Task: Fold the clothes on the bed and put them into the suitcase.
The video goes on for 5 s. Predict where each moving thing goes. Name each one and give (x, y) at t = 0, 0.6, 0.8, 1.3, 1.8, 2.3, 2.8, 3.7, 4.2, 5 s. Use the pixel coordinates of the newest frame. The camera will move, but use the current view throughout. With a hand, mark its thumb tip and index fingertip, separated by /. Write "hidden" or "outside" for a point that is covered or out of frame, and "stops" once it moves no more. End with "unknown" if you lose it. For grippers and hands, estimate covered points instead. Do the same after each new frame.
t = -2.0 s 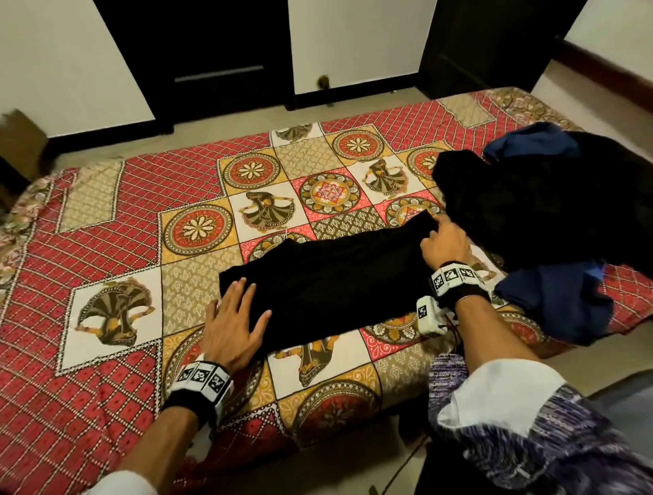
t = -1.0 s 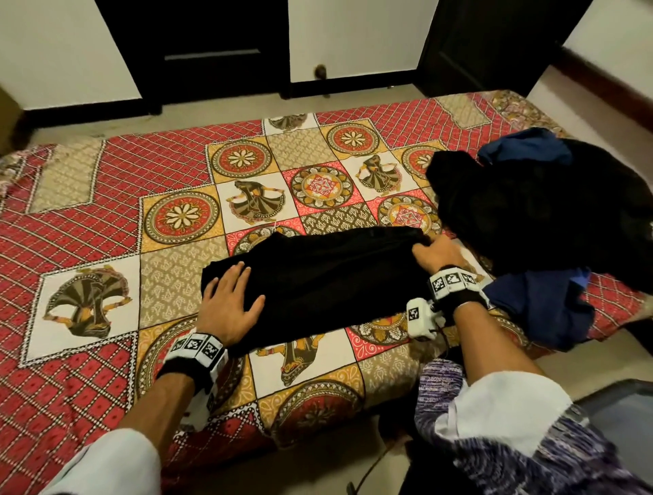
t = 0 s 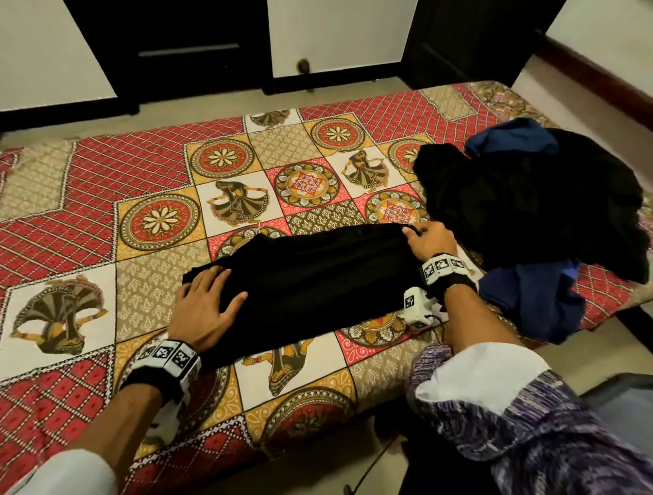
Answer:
black trousers: (306, 283) (304, 285) (304, 285) (307, 284) (310, 289) (310, 286) (277, 271) outside outside outside
left hand: (241, 292)/(229, 272) (207, 284)/(203, 266) (262, 310)/(260, 283) (266, 341)/(261, 291) (222, 302)/(198, 307) (223, 305)/(218, 303) (134, 267)/(127, 259) outside outside (538, 450)/(522, 417)
right hand: (406, 228)/(412, 235) (399, 235)/(403, 211) (383, 261)/(382, 232) (383, 281)/(385, 235) (398, 259)/(411, 267) (400, 253)/(409, 263) (427, 223)/(441, 212) unknown

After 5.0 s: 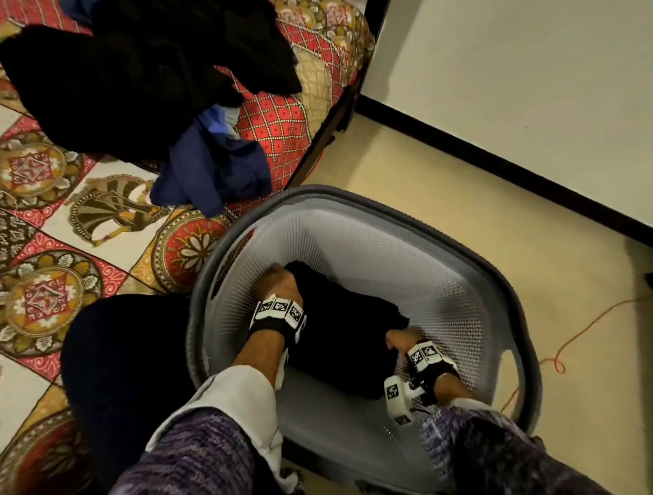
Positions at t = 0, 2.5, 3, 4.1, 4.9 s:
black trousers with white pocket lining: (112, 92) outside outside hidden hidden

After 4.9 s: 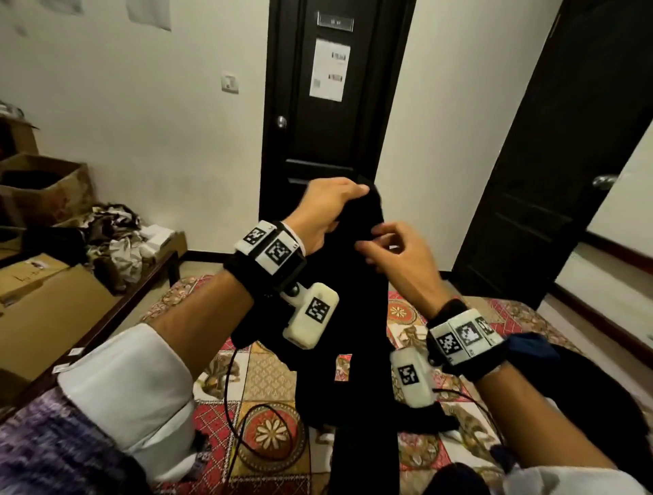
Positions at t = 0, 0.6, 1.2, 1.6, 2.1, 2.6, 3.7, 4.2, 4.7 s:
black trousers with white pocket lining: (352, 322) (359, 372) (360, 373) (368, 379) (377, 382) (367, 368) (181, 213) (304, 364) (359, 371)
left hand: (367, 190)/(364, 198) (337, 395)/(323, 371) (282, 323)/(289, 326) (310, 304)/(308, 302) (322, 371)/(328, 375) (280, 300)/(290, 295) (150, 170)/(163, 164) (347, 413)/(340, 413) (438, 407)/(432, 407)
right hand: (356, 245)/(368, 236) (406, 258)/(400, 262) (432, 302)/(439, 302) (447, 300)/(451, 311) (458, 266)/(454, 267) (458, 310)/(452, 302) (311, 167)/(303, 166) (389, 335)/(385, 335) (436, 324)/(433, 323)

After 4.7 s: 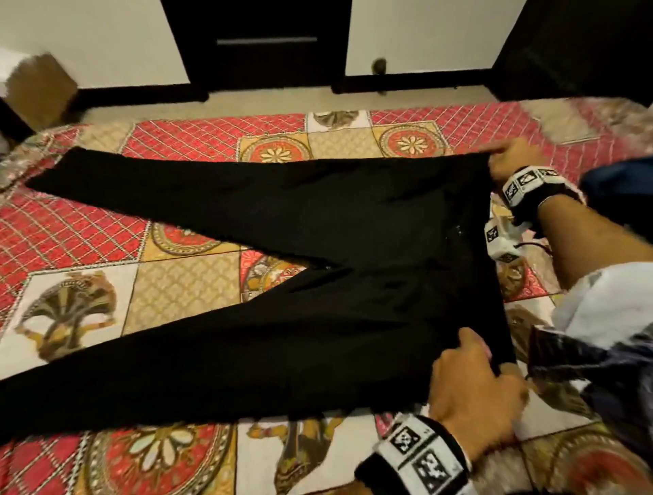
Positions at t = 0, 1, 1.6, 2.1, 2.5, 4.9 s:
black trousers with white pocket lining: (342, 270) (360, 295) (326, 305) (328, 298) (315, 301) (363, 280)
left hand: (512, 365)/(493, 357) (14, 404)/(27, 364) outside outside outside unknown
right hand: (494, 162)/(486, 158) (258, 409)/(263, 361) (277, 352)/(274, 352) (265, 422)/(259, 419) (265, 428)/(261, 425) (474, 367)/(510, 332)

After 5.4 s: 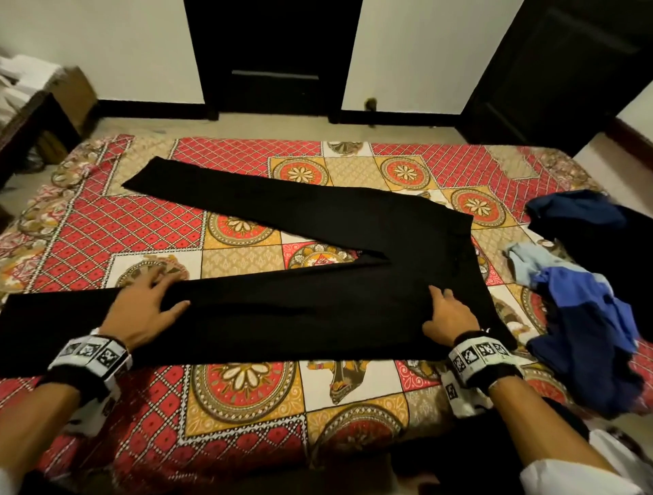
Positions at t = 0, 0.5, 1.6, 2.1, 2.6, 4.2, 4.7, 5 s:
black trousers with white pocket lining: (367, 276) (367, 276) (393, 277) (368, 293) (334, 306) (326, 308) (312, 307) (314, 307)
left hand: (189, 302)/(180, 278) (284, 266)/(282, 248) (389, 252)/(403, 245) (333, 292)/(330, 279) (245, 328)/(266, 299) (71, 281)/(87, 290) outside outside
right hand: (425, 326)/(432, 290) (393, 284)/(397, 272) (451, 232)/(438, 242) (484, 271)/(486, 276) (473, 315)/(474, 323) (307, 360)/(291, 342) (305, 365)/(292, 348) (310, 358)/(304, 353)

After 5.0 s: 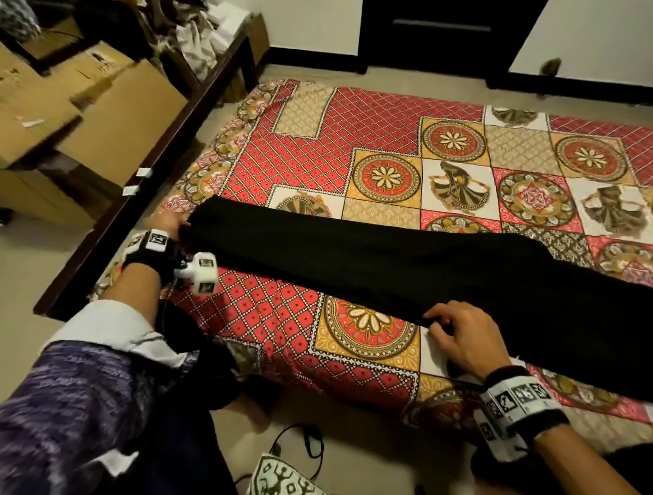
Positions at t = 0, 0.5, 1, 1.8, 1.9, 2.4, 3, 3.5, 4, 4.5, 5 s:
black trousers with white pocket lining: (444, 281) (441, 280) (438, 277) (443, 279) (441, 283) (439, 281) (423, 288) (409, 280) stops
left hand: (189, 226)/(186, 226) (220, 211)/(208, 219) (208, 215)/(191, 225) (206, 215)/(191, 218) (204, 216)/(188, 216) (185, 210)/(172, 205) (169, 213)/(156, 212) (359, 270)/(361, 245) (449, 307)/(455, 266) (474, 337)/(473, 299) (253, 244)/(224, 236)
right hand: (432, 326)/(426, 320) (426, 332)/(427, 321) (429, 331)/(425, 317) (430, 318)/(431, 320) (434, 327)/(437, 324) (449, 336)/(448, 311) (438, 340)/(436, 333) (590, 337)/(608, 312) (582, 335)/(610, 292) (584, 342)/(621, 315) (453, 330)/(440, 292)

